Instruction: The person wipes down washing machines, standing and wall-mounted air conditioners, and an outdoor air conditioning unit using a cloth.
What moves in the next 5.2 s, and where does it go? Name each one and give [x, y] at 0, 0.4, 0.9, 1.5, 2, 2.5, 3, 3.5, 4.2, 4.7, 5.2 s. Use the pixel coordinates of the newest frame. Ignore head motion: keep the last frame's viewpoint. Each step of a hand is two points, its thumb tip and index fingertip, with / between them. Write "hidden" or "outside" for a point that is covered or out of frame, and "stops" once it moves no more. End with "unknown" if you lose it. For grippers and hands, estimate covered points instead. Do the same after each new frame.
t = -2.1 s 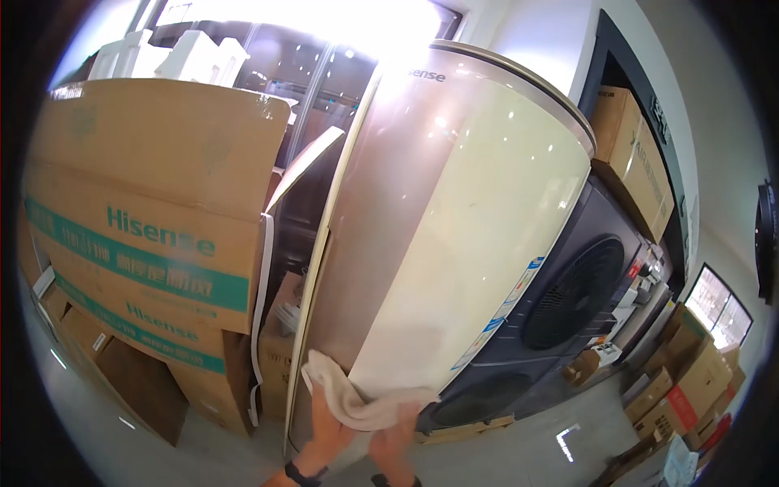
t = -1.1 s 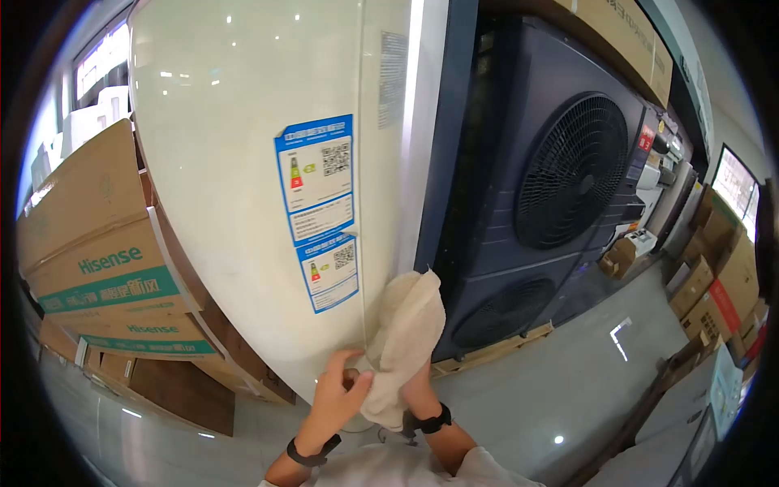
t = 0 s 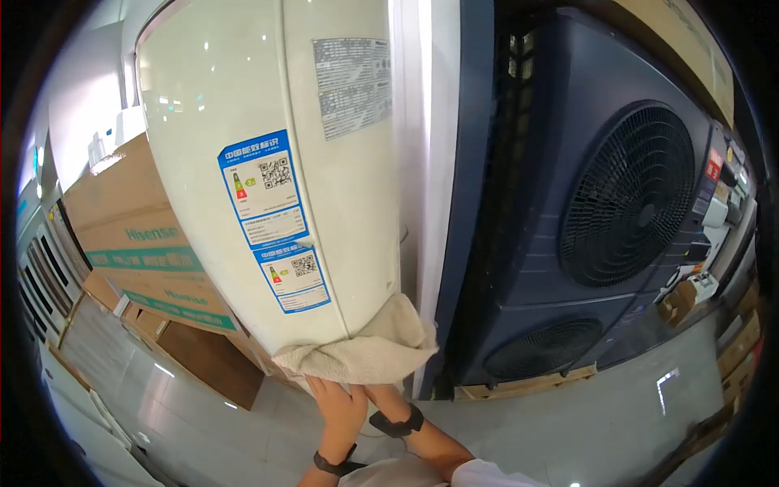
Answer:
beige cleaning cloth: [365, 353] [373, 352] [349, 350] [281, 355] [246, 310] [270, 296] [280, 350] [305, 386] [474, 358] [589, 237] [631, 272]
left hand: [349, 380]/[317, 354] [322, 357]/[289, 340] [285, 366]/[279, 356] [269, 333]/[258, 320] [251, 287]/[251, 274] [266, 296]/[274, 286] [248, 330]/[251, 307] [299, 416]/[303, 386] [449, 350]/[443, 312] [578, 254]/[561, 225] [621, 285]/[619, 266]
right hand: [345, 355]/[351, 338] [391, 355]/[382, 345] [393, 326]/[382, 323] [290, 364]/[291, 346] [243, 340]/[265, 332] [264, 332]/[278, 317] [312, 384]/[331, 379] [339, 391]/[344, 384] [516, 393]/[512, 384] [621, 254]/[622, 248] [654, 274]/[655, 269]

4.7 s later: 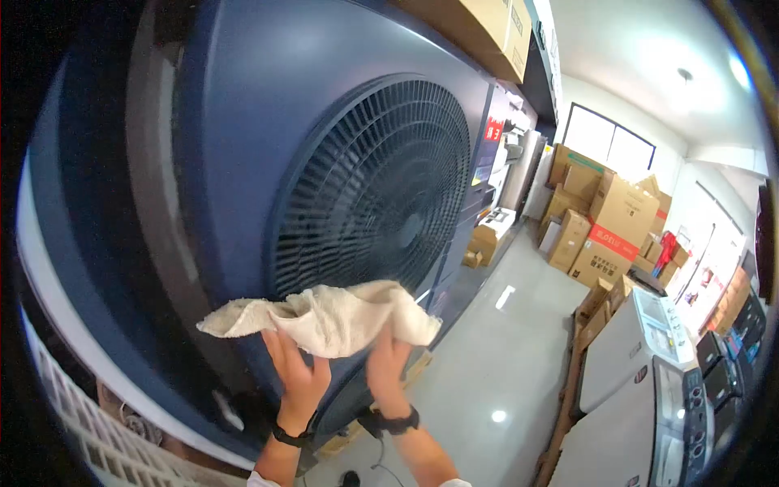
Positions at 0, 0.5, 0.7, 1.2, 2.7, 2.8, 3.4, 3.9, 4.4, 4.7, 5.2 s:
beige cleaning cloth: [326, 319] [415, 300] [448, 254] [467, 221] [492, 137] [497, 145] [497, 149] [497, 147] [489, 130] [483, 131] [471, 111]
left hand: [320, 348]/[278, 320] [408, 326]/[394, 304] [450, 274]/[441, 258] [476, 232]/[471, 217] [495, 133]/[508, 115] [501, 136]/[512, 118] [493, 134]/[500, 122] [490, 131]/[497, 117] [494, 119]/[501, 99] [480, 127]/[489, 105] [466, 104]/[473, 80]
right hand: [387, 319]/[387, 305] [448, 284]/[447, 277] [471, 244]/[469, 239] [469, 222]/[470, 215] [510, 158]/[507, 150] [506, 150]/[505, 142] [508, 152]/[506, 155] [512, 151]/[514, 149] [490, 145]/[499, 134] [484, 148]/[493, 131] [470, 132]/[476, 111]

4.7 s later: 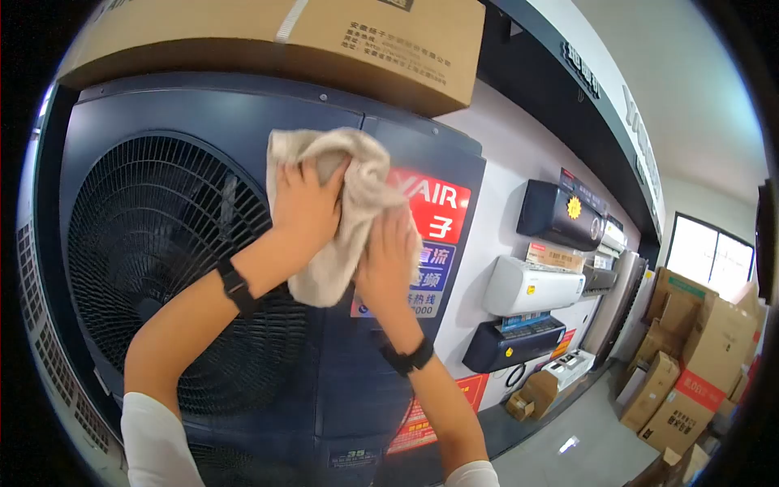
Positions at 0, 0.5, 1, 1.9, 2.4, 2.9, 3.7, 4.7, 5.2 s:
beige cleaning cloth: [344, 209] [281, 168] [173, 134] [77, 316] [170, 418] [231, 442] [351, 404] [453, 441] outside
left hand: [339, 201]/[343, 154] [267, 155]/[260, 110] [151, 120]/[135, 97] [90, 339]/[86, 322] [157, 423]/[149, 401] [214, 457]/[214, 439] [319, 440]/[309, 414] [438, 460]/[444, 448] outside
right hand: [366, 248]/[384, 212] [300, 210]/[299, 167] [193, 144]/[197, 111] [74, 340]/[75, 322] [185, 436]/[188, 430] [231, 443]/[240, 439] [330, 408]/[343, 396] [444, 448]/[456, 432] [480, 485]/outside

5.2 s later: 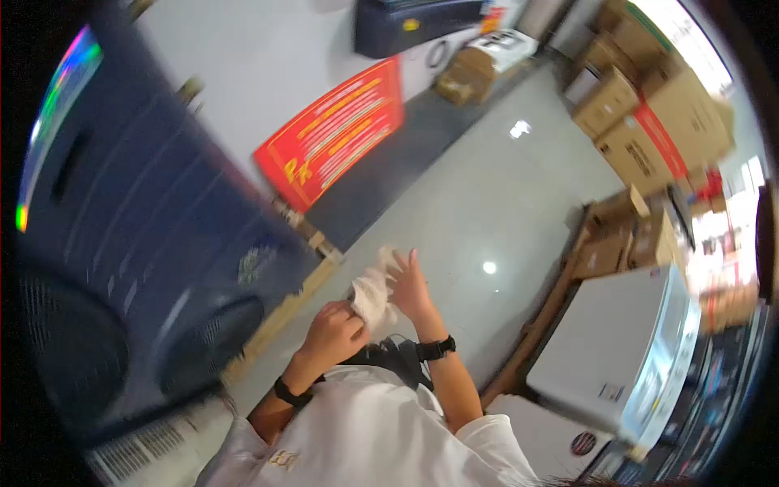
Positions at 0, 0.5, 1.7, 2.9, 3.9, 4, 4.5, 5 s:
beige cleaning cloth: [374, 298] [307, 435] hidden hidden hidden hidden hidden hidden
left hand: [365, 328]/[364, 321] [290, 465]/[285, 463] unknown
right hand: [408, 255]/[394, 256] [309, 409]/[312, 405] unknown

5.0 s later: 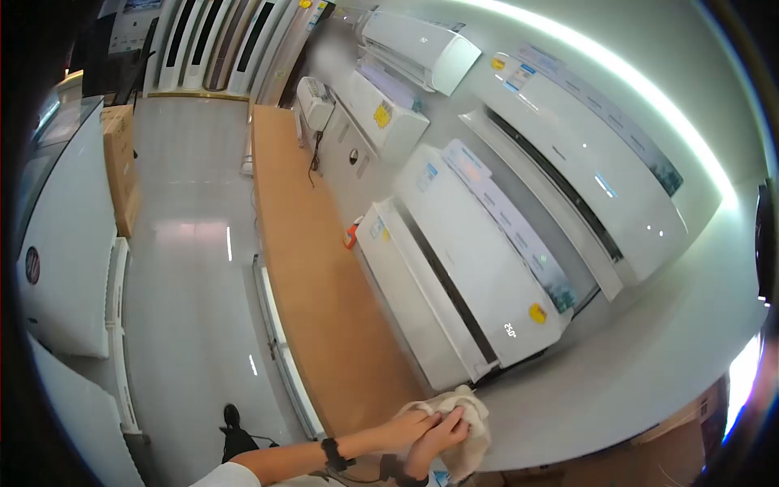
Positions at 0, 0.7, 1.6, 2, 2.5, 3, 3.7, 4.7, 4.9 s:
beige cleaning cloth: [456, 424] [364, 285] [484, 251] [466, 208] [430, 181] [438, 209] [468, 273] [495, 322] [505, 325]
left hand: [437, 416]/[433, 424] [360, 259]/[350, 270] [472, 244]/[458, 246] [452, 197]/[457, 190] [421, 165]/[425, 158] [427, 189]/[429, 188] [458, 258]/[460, 255] [487, 315]/[480, 312] [487, 316]/[483, 314]
right hand: [460, 409]/[451, 406] [385, 306]/[379, 313] [481, 261]/[489, 259] [462, 223]/[470, 218] [420, 179]/[427, 173] [432, 233]/[438, 229] [462, 295]/[476, 293] [491, 325]/[508, 324] [505, 334]/[521, 337]

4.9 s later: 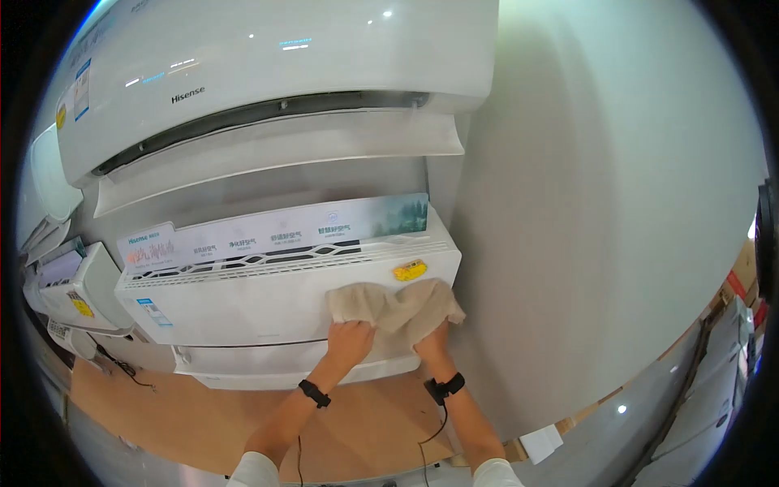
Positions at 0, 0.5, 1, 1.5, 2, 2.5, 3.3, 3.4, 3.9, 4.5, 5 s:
beige cleaning cloth: [394, 310] [341, 368] [243, 483] [145, 477] hidden hidden hidden hidden hidden hidden hidden
left hand: [371, 331]/[365, 334] [326, 367]/[322, 363] [224, 484]/[234, 486] outside unknown
right hand: [407, 315]/[421, 295] [355, 381]/[356, 366] [234, 462]/[234, 446] [137, 484]/[137, 476] unknown

